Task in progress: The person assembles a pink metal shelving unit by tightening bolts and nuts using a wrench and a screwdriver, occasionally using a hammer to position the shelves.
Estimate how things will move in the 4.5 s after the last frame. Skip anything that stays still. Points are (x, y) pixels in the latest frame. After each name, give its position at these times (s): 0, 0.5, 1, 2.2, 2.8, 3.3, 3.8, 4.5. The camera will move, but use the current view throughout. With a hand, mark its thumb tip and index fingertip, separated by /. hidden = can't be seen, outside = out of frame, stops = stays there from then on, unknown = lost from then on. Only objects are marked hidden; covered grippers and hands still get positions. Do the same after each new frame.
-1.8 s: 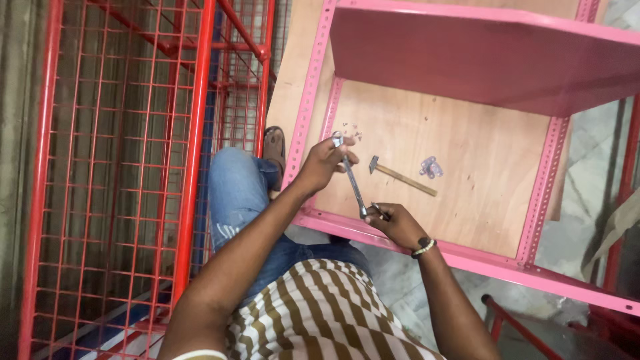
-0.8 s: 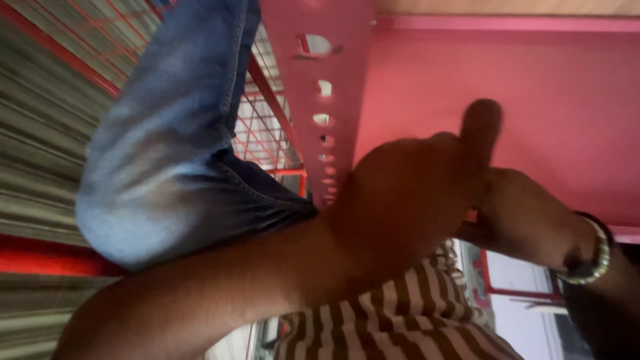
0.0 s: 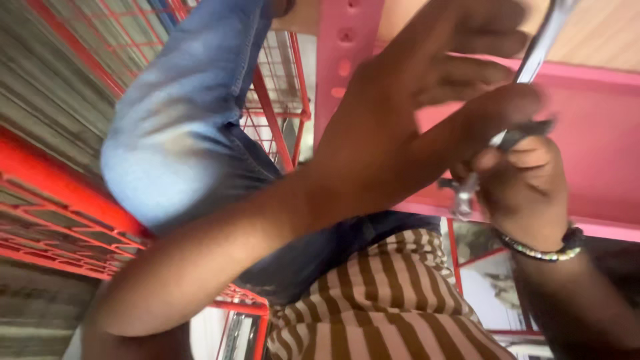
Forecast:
long silver ring wrench: (528, 70) (539, 68) (445, 85) (321, 207) (249, 172) (276, 165) (293, 174) (299, 172)
short dark open-end wrench: (505, 148) (405, 159) (316, 164) (370, 232) (474, 22) (377, 105) (367, 105) (367, 94)
left hand: (511, 128)/(498, 53) (378, 179)/(377, 181) (309, 179)/(320, 180) (358, 220)/(376, 210) (292, 174)/(286, 121) (278, 170)/(279, 146) (293, 164)/(288, 167) (299, 159)/(303, 160)
right hand: (471, 155)/(463, 155) (462, 119)/(446, 118) (462, 86)/(455, 79) (398, 223)/(380, 210) (490, 21)/(450, 33) (409, 93)/(389, 94) (389, 102)/(388, 91) (370, 105)/(373, 103)

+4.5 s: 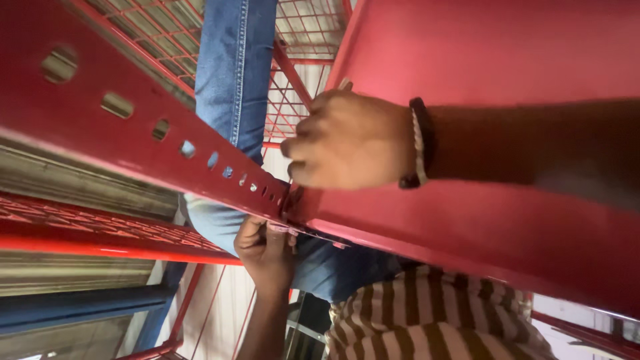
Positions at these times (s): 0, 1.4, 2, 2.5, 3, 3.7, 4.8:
long silver ring wrench: (280, 229) (301, 272) (302, 234) (305, 207) (284, 203) (292, 255) (315, 265)
left hand: (276, 219)/(283, 216) (307, 285)/(302, 267) (306, 244)/(307, 232) (309, 220)/(312, 206) (287, 212)/(286, 195) (288, 248)/(279, 244) (323, 260)/(302, 263)
right hand: (306, 188)/(310, 183) (356, 116)/(345, 114) (349, 132)/(341, 116) (338, 144)/(331, 131) (332, 136)/(330, 118) (332, 165)/(322, 150) (353, 142)/(344, 128)

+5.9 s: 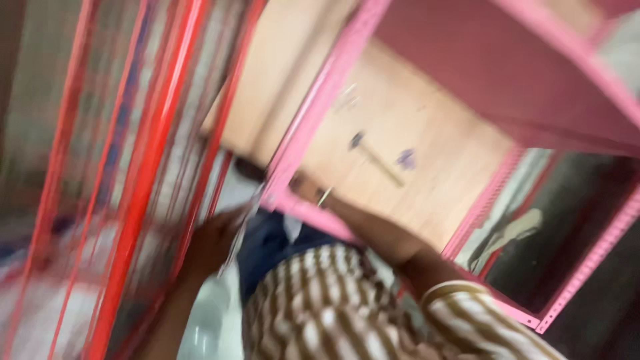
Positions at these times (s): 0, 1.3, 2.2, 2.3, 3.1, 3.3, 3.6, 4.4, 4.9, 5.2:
long silver ring wrench: (240, 235) (248, 205) (273, 160) (274, 161) (282, 186) (246, 185) (248, 155) (271, 157) (275, 167) (278, 190)
left hand: (238, 222)/(244, 209) (241, 213)/(248, 201) (266, 172)/(275, 165) (265, 169)/(273, 163) (262, 170)/(276, 187) (238, 171)/(250, 195) (243, 146)/(249, 170) (264, 150)/(267, 176) (271, 161)/(272, 182) (276, 178)/(275, 190)
right hand: (280, 187)/(271, 184) (295, 189)/(286, 179) (283, 196)/(276, 175) (279, 194)/(270, 179) (279, 194)/(269, 184) (277, 195)/(274, 183) (277, 197)/(273, 183) (276, 191)/(275, 185) (277, 198)/(277, 187) (281, 199)/(277, 188)

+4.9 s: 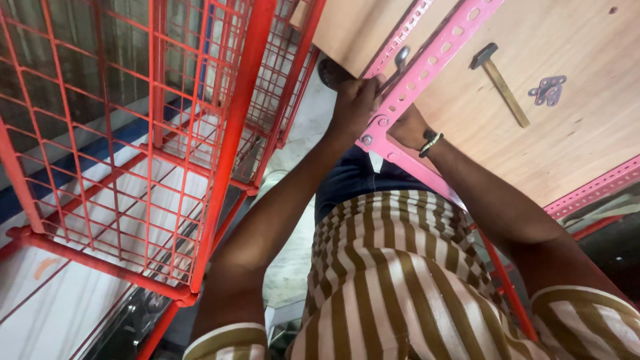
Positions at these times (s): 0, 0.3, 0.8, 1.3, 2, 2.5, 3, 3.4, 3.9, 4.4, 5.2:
long silver ring wrench: (382, 88) (380, 119) (310, 118) (313, 94) (372, 63) (386, 84) (360, 145) (352, 157) (334, 129) (357, 93) (402, 28)
left hand: (378, 79)/(373, 106) (382, 104)/(377, 119) (307, 96)/(324, 124) (312, 104)/(336, 105) (365, 69)/(378, 84) (376, 77)/(378, 105) (371, 130)/(368, 128) (358, 145)/(351, 149) (334, 136)/(328, 135) (355, 92)/(365, 82) (406, 37)/(395, 10)
right hand: (372, 125)/(375, 111) (375, 125)/(373, 111) (371, 122)/(371, 101) (371, 118)/(371, 108) stops

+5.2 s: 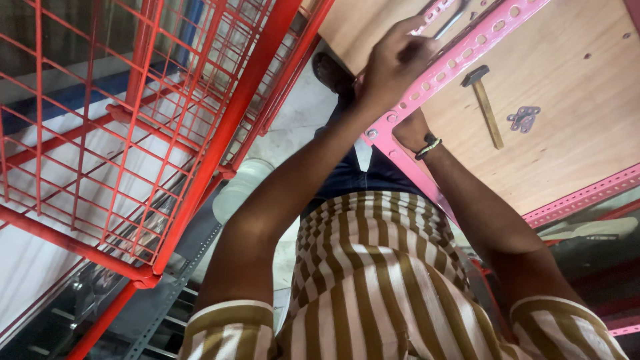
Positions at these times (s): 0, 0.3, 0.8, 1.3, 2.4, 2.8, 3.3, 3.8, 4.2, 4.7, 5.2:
long silver ring wrench: (432, 38) (390, 38) (391, 48) (395, 55) (368, 80) (370, 55) (403, 49) (395, 66) (396, 62) (397, 65) (413, 75)
pink metal shelving unit: (503, 23) (503, 23) (503, 23) (503, 23) (503, 23) (503, 23) (503, 23) (503, 23) (503, 23) (503, 23) outside
left hand: (435, 46)/(426, 19) (408, 42)/(407, 33) (404, 45)/(401, 44) (406, 55)/(404, 55) (357, 80)/(362, 94) (368, 60)/(379, 55) (411, 36)/(417, 57) (407, 51)/(413, 67) (402, 47)/(410, 65) (402, 49)/(409, 65) (417, 64)/(420, 78)
right hand: (378, 121)/(380, 109) (377, 116)/(377, 105) (374, 109)/(374, 104) (374, 114)/(373, 104) (385, 114)/(386, 98) (380, 113)/(375, 101) (385, 126)/(384, 123) (378, 127)/(376, 117) (378, 130)/(376, 120) (378, 129)/(378, 117) (385, 136)/(380, 120)

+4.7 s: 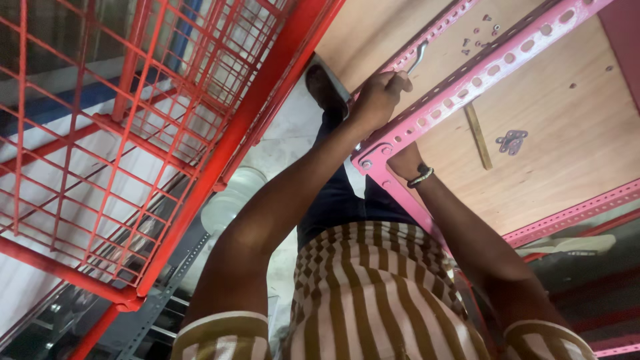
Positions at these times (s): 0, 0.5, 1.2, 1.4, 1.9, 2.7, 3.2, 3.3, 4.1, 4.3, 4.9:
long silver ring wrench: (396, 88) (411, 98) (418, 106) (410, 102) (405, 108) (397, 109) (400, 110) (396, 111) (419, 112) (417, 149) (394, 206)
pink metal shelving unit: (545, 32) outside outside outside (541, 49) (540, 55) stops
left hand: (402, 73)/(408, 88) (416, 88)/(418, 101) (422, 98)/(423, 112) (415, 98)/(417, 111) (414, 93)/(422, 103) (404, 98)/(412, 110) (407, 98)/(413, 110) (402, 97)/(410, 110) (418, 106)/(424, 119) (416, 138)/(412, 158) (396, 200)/(386, 181)
right hand: (374, 147)/(374, 135) (380, 153)/(376, 137) (384, 157)/(386, 137) (381, 158)/(385, 133) (389, 162)/(385, 153) (391, 164)/(387, 157) (387, 161)/(386, 158) (387, 158)/(386, 158) (389, 163)/(388, 150) (391, 162)/(391, 154) (396, 162)/(396, 154)

